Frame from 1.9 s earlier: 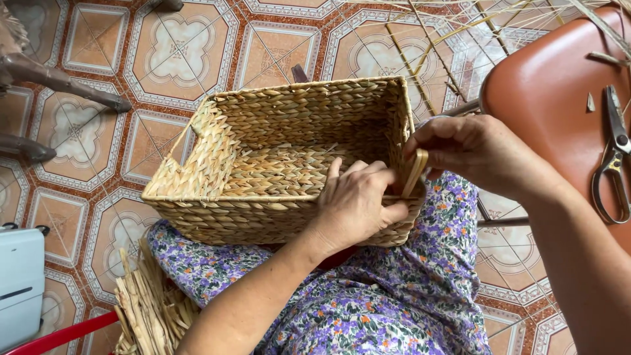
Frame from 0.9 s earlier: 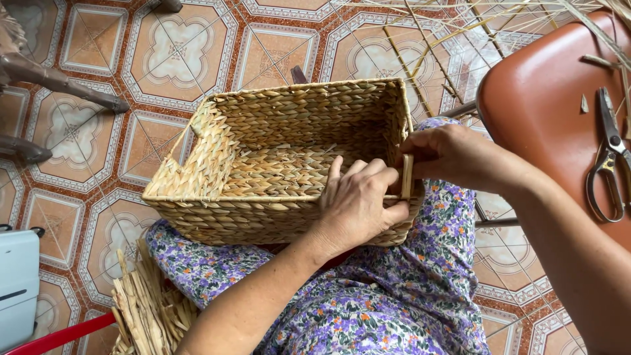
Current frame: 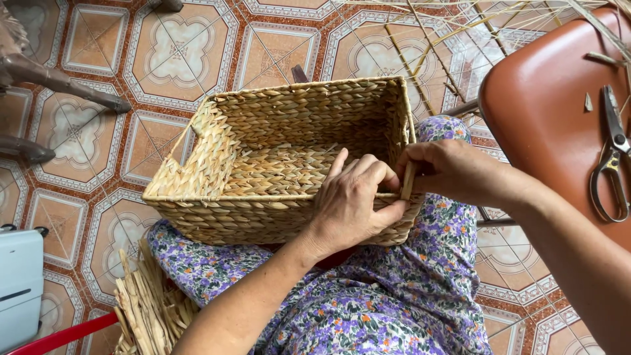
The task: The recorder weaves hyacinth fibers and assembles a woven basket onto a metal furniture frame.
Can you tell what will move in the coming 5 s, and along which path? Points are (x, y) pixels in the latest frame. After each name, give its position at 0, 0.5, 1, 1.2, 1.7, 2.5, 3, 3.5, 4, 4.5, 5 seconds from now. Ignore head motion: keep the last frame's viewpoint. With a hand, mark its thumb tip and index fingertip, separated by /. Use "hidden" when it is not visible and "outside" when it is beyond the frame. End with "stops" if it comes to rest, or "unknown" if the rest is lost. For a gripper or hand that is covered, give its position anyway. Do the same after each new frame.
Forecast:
hyacinth fiber strand: (408, 180) (407, 182) (410, 185) (410, 215) (430, 207) (418, 178) (422, 180) (413, 176) (406, 182) (401, 180) (406, 183)
left hand: (402, 205)/(387, 188) (400, 197)/(388, 191) (398, 191)/(391, 190) (397, 191)/(388, 193) (398, 202)/(406, 196) (408, 190)/(398, 190) (402, 200)/(394, 191) (400, 205)/(388, 190) (400, 204)/(388, 182) (399, 198)/(390, 185) (404, 183)/(390, 190)
right hand: (403, 188)/(398, 175) (414, 192)/(400, 171) (409, 210)/(409, 201) (422, 243)/(425, 245) (469, 208)/(471, 202) (432, 174)/(426, 158) (444, 171)/(428, 153) (410, 167)/(402, 161) (400, 180)/(392, 169) (402, 178)/(400, 181) (414, 208)/(421, 197)

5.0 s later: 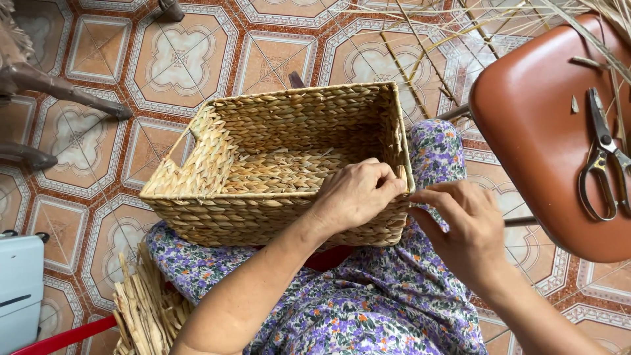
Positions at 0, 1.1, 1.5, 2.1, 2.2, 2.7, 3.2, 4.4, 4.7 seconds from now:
woven hyacinth basket: (282, 166) (286, 166) (280, 163) (282, 164) (282, 164) (282, 162) (280, 162) (278, 164) (260, 150)
hyacinth fiber strand: (403, 182) (417, 196) (405, 160) (410, 188) (408, 190) (400, 189) (410, 188) (420, 209) (389, 211)
left hand: (402, 182)/(388, 190) (394, 198)/(397, 189) (394, 197)/(386, 187) (400, 203)/(382, 178) (402, 202)/(383, 177) (390, 193)/(389, 179) (388, 183)/(395, 183) (383, 185)/(390, 174) (346, 185)/(351, 173)
right hand: (412, 207)/(418, 196) (442, 193)/(431, 187) (402, 152)/(405, 145) (407, 170)/(397, 169) (401, 179)/(392, 182) (400, 186)/(387, 171) (430, 195)/(436, 181) (404, 226)/(418, 180) (376, 210)/(394, 170)

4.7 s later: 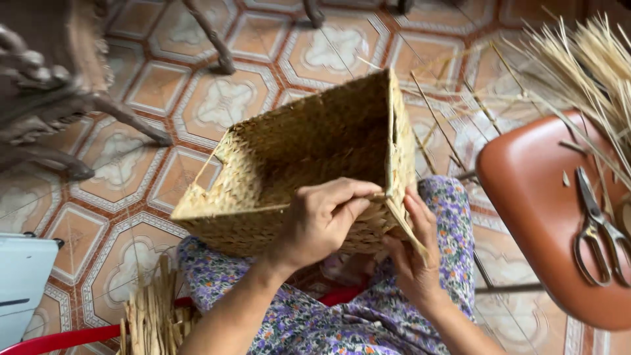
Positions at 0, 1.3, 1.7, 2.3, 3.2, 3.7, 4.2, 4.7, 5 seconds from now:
woven hyacinth basket: (301, 168) (290, 188) (292, 185) (286, 181) (283, 177) (281, 176) (287, 172) (283, 176) (283, 177)
hyacinth fiber strand: (405, 228) (330, 311) (327, 304) (319, 300) (301, 254) (307, 250) hidden hidden hidden
left hand: (371, 202)/(376, 193) (293, 273)/(301, 273) (297, 260)/(300, 262) (294, 259)/(305, 252) (293, 254)/(304, 260) (303, 262)/(304, 262) (303, 254)/(306, 248) (303, 248)/(306, 241) (298, 253)/(303, 243)
right hand: (389, 235)/(409, 200) (323, 289)/(312, 275) (324, 281)/(303, 272) (316, 305)/(307, 294) (312, 258)/(310, 248) (310, 254)/(320, 243) (308, 249)/(318, 238) (300, 252)/(301, 245) (305, 254)/(305, 248)

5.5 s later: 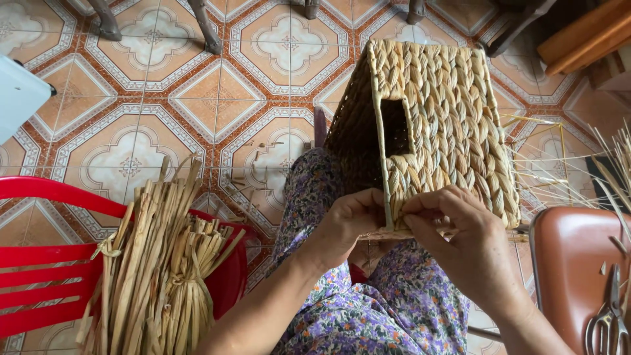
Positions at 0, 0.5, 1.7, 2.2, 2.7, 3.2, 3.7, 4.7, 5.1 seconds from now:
left hand: (388, 219)/(395, 213) (386, 216)/(389, 209) (382, 210)/(385, 206) (384, 218)/(388, 210) (387, 213)/(388, 206) (385, 214)/(389, 210) (381, 217)/(387, 211) (378, 213)/(379, 211) (369, 197)/(364, 200)
right hand: (412, 222)/(410, 208) (407, 216)/(412, 210) (416, 225)/(418, 208) (409, 223)/(410, 213) (409, 215)/(409, 205) (412, 235)/(409, 215) (406, 234)/(406, 208) (403, 236)/(412, 204) (403, 238)/(415, 202)

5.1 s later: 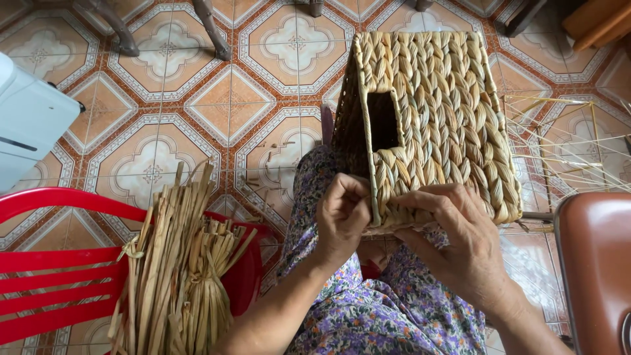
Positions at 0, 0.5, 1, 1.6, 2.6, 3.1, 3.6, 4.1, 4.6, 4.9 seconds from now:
woven hyacinth basket: (422, 130) (427, 130) (447, 132) (427, 182) (430, 180) (419, 181) (428, 185) stops
left hand: (367, 193)/(363, 197) (365, 187)/(371, 192) (374, 233)/(373, 205) (443, 191)/(438, 183) (495, 214)/(478, 208) (477, 214)/(468, 193) (386, 184)/(368, 177) (401, 195)/(388, 185) (350, 139)/(329, 151) (338, 126)/(328, 145)
right hand: (399, 234)/(408, 197) (398, 230)/(405, 194) (428, 216)/(441, 183) (558, 225)/(573, 208) (515, 226)/(515, 219) (519, 220)/(514, 207) (429, 204)/(430, 180) (414, 196)/(421, 190) (372, 186)/(392, 176) (352, 169)/(366, 162)

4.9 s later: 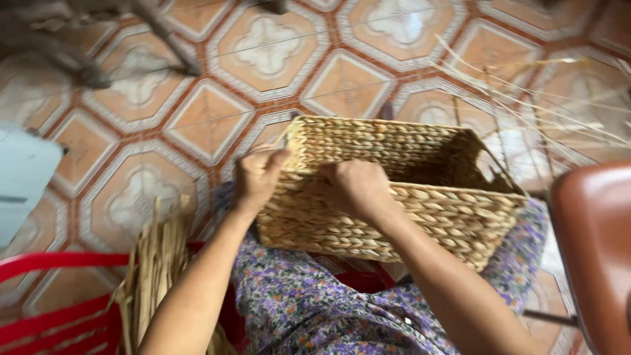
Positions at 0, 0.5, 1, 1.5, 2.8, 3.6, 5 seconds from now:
woven hyacinth basket: (385, 191) (392, 196) (363, 232) (369, 235) (366, 205) (363, 190) (383, 169)
left hand: (284, 152)/(284, 167) (256, 132)/(286, 172) (356, 205)/(330, 192) (311, 191)/(307, 189) (390, 139)/(363, 158) (351, 199)/(332, 188) (252, 149)/(255, 126)
right hand: (310, 188)/(327, 177) (317, 190)/(336, 177) (495, 184)/(468, 210) (442, 220)/(456, 227) (500, 199)/(486, 178) (415, 208)/(424, 192) (468, 234)/(498, 190)

